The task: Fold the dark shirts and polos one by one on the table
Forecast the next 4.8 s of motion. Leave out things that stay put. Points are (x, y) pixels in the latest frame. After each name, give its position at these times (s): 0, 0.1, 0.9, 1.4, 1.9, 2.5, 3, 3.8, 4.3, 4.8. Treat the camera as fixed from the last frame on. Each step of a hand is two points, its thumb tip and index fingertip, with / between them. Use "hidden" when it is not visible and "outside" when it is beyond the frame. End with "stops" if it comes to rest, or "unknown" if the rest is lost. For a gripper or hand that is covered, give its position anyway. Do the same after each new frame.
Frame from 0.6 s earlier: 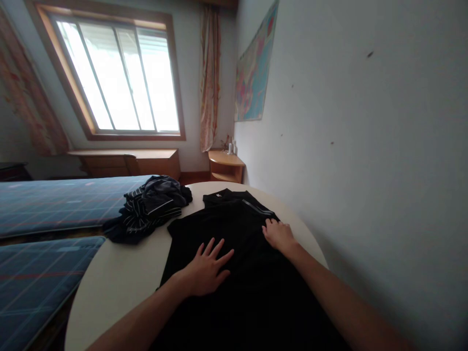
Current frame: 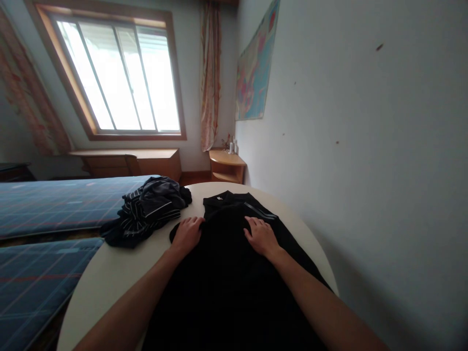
black polo shirt: (231, 269) (231, 269) (227, 263) (226, 266) (227, 269) (222, 266) (221, 266) (221, 274) (225, 266) (226, 266)
left hand: (200, 229)/(205, 221) (202, 231)/(211, 228) (206, 234)/(214, 228) (187, 223)/(188, 217) (192, 219)/(190, 218) (194, 206)/(193, 206) (197, 200)/(200, 190) (215, 239)/(211, 222) (219, 218)/(213, 208) (216, 225)/(213, 214)
right hand: (246, 228)/(245, 217) (244, 227)/(243, 216) (211, 211)/(214, 211) (213, 220)/(212, 212) (227, 231)/(224, 220) (231, 229)/(228, 221) (228, 233)/(227, 223) (219, 252)/(229, 229) (227, 228)/(233, 215) (238, 227)/(240, 218)

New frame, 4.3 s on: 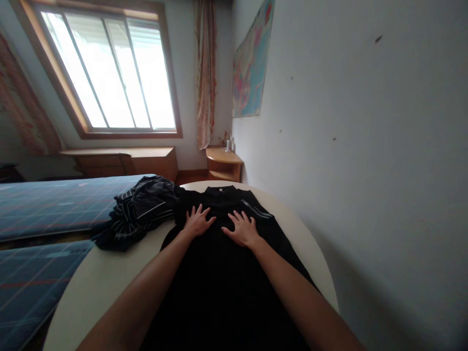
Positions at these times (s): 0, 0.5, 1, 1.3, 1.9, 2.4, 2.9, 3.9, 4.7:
black polo shirt: (221, 267) (222, 267) (218, 274) (219, 266) (223, 252) (223, 250) (222, 247) (227, 250) (229, 256)
left hand: (214, 218)/(209, 208) (212, 225)/(209, 213) (209, 237)/(206, 222) (221, 223)/(217, 210) (220, 218)/(221, 206) (224, 220)/(222, 207) unknown
right hand: (223, 229)/(230, 214) (234, 227)/(236, 217) (225, 246)/(233, 225) (230, 228)/(239, 210) (249, 206)/(248, 207) (237, 215)/(242, 205) (236, 202)/(240, 199) (251, 203)/(251, 201) (265, 212)/(268, 210)

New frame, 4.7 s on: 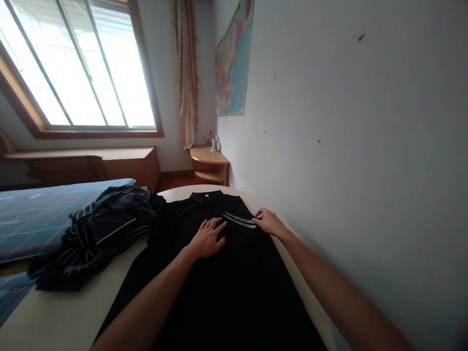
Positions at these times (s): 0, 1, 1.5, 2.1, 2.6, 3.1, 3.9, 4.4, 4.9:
black polo shirt: (216, 273) (203, 275) (203, 276) (201, 271) (198, 268) (195, 273) (190, 283) stops
left hand: (225, 238)/(227, 223) (220, 231)/(225, 228) (210, 225)/(216, 224) (213, 220)/(215, 213) (209, 222)/(218, 215) (215, 290)/(230, 284) outside outside outside
right hand: (253, 219)/(256, 216) (226, 243)/(227, 234) (220, 252)/(219, 244) (214, 252)/(215, 235) (233, 273)/(235, 271) (228, 255)/(226, 259) (232, 246)/(229, 244) (237, 241)/(235, 236) (240, 240)/(235, 237)

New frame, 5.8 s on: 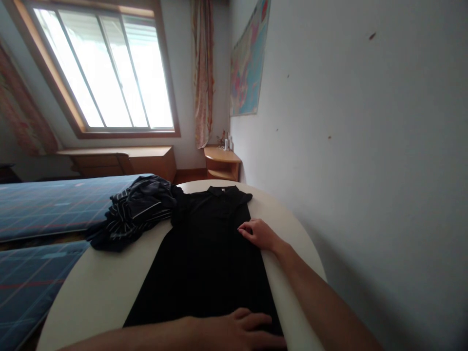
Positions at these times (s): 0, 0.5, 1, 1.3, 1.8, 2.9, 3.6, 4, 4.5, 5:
black polo shirt: (209, 261) (213, 257) (215, 249) (214, 246) (212, 242) (211, 242) (213, 244) (215, 246) (229, 251) (248, 249)
left hand: outside (241, 239)/(245, 221) (237, 233)/(241, 219) (235, 230)/(238, 218) (230, 224)/(235, 217) (228, 223)/(234, 215) (229, 221)/(229, 213) (225, 220)/(227, 211) (235, 217)/(236, 209) (217, 210)/(216, 204)
right hand: (240, 230)/(238, 231) (254, 217)/(249, 214) (257, 199)/(252, 195) (253, 191)/(250, 192) (241, 189)/(238, 189) (246, 185)/(244, 185) (228, 197)/(236, 193) (230, 212)/(234, 203) (238, 220)/(243, 210) (259, 217)/(261, 207)

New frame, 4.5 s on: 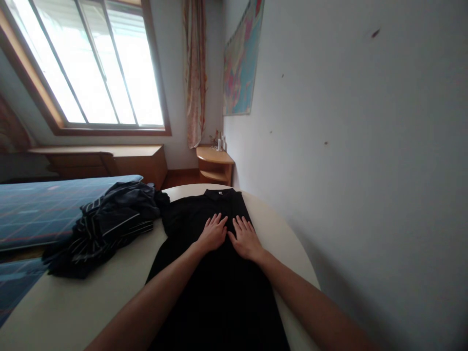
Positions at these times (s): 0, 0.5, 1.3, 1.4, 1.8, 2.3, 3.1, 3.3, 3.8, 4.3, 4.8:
black polo shirt: (218, 267) (239, 263) (236, 261) (236, 261) (236, 261) (235, 262) (230, 263) (228, 263) (229, 254) (231, 246) (232, 246)
left hand: (225, 228)/(227, 218) (206, 221)/(205, 213) (190, 218)/(187, 204) (191, 215)/(190, 204) (198, 213)/(197, 209) (203, 210)/(202, 206) (200, 226)/(194, 215) (195, 221)/(190, 219) (187, 218)/(188, 216) (188, 217)/(186, 213) (182, 220)/(179, 213)
right hand: (228, 232)/(234, 219) (251, 227)/(253, 215) (223, 249)/(222, 231) (218, 255)/(217, 235) (215, 258)/(212, 249) (211, 286)/(203, 263) outside/(174, 317) (200, 288)/(193, 268) (207, 213)/(210, 202) (204, 199)/(211, 194) (201, 201)/(206, 195)

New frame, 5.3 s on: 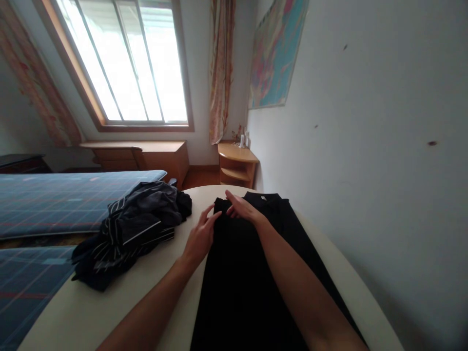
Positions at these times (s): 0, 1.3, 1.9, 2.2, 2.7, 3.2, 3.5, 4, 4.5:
left hand: (210, 225)/(221, 212) (213, 240)/(220, 239) (213, 240)/(220, 239) (212, 240)/(217, 238) (215, 236)/(214, 235) (213, 234)/(211, 235) (215, 233)/(214, 230) (220, 239)/(220, 238) (232, 239)/(230, 242)
right hand: (225, 193)/(224, 201) (248, 217)/(246, 213) (225, 200)/(224, 198) (229, 200)/(225, 198) (217, 214)/(222, 206) (219, 216)/(229, 207) (220, 219)/(228, 210) (222, 221)/(223, 206) (230, 214)/(228, 199)

